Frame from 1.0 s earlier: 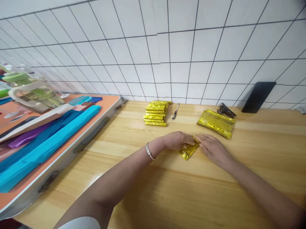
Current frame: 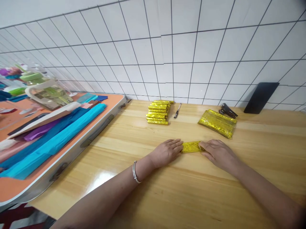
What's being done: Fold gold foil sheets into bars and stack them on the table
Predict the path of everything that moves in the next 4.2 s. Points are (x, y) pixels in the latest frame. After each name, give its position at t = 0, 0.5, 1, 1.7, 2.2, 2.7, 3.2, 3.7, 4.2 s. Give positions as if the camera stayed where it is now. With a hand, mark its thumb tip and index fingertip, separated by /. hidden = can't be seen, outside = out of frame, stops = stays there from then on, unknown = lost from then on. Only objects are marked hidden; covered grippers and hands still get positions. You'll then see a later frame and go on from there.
left hand: (180, 154)/(185, 147) (181, 152)/(184, 144) (181, 153)/(182, 152) (182, 148)/(180, 150) (181, 145)/(178, 148) (182, 145)/(180, 142) (181, 145)/(181, 143) (183, 151)/(183, 152) (184, 150)/(184, 150)
right hand: (205, 153)/(200, 145) (206, 150)/(201, 147) (206, 149)/(202, 148) (204, 145)/(204, 148) (202, 144)/(204, 147) (202, 144)/(206, 144) (203, 145)/(199, 143) (203, 144)/(198, 143) (204, 148)/(199, 145)

